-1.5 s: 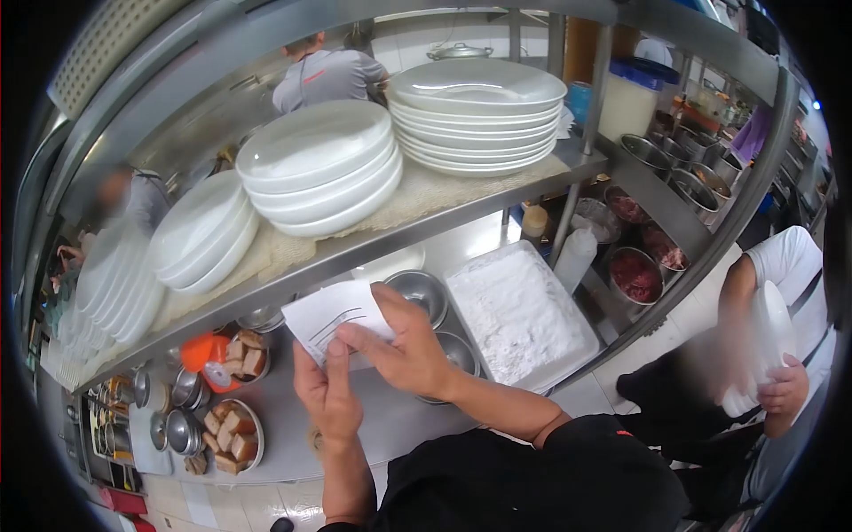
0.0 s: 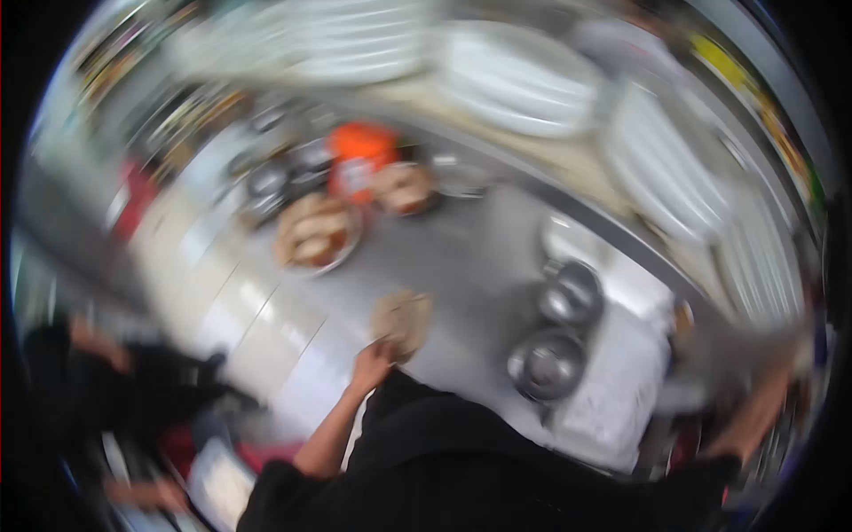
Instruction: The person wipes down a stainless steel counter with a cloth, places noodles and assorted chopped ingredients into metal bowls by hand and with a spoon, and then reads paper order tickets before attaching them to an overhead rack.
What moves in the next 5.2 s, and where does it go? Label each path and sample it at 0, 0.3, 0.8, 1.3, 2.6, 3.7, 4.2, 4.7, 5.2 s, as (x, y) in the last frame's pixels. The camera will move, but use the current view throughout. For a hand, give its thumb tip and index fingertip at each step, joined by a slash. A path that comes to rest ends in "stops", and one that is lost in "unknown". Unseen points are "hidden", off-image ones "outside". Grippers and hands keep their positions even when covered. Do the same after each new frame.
left hand: (388, 341)/(390, 344) (361, 353)/(366, 359) (342, 351)/(349, 357) (338, 349)/(337, 343) (312, 431)/(318, 414) unknown
right hand: (792, 255)/(790, 261) (755, 213)/(751, 216) (748, 197)/(743, 198) (797, 352)/(800, 344) (326, 489)/(340, 487) unknown

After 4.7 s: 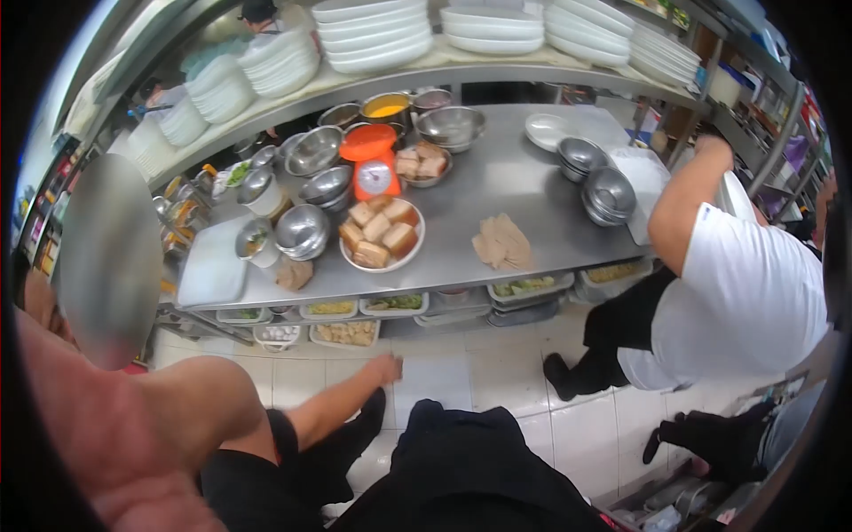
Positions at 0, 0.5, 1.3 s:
left hand: (400, 372)/(395, 368) (491, 283)/(510, 202) (422, 456)/(418, 457)

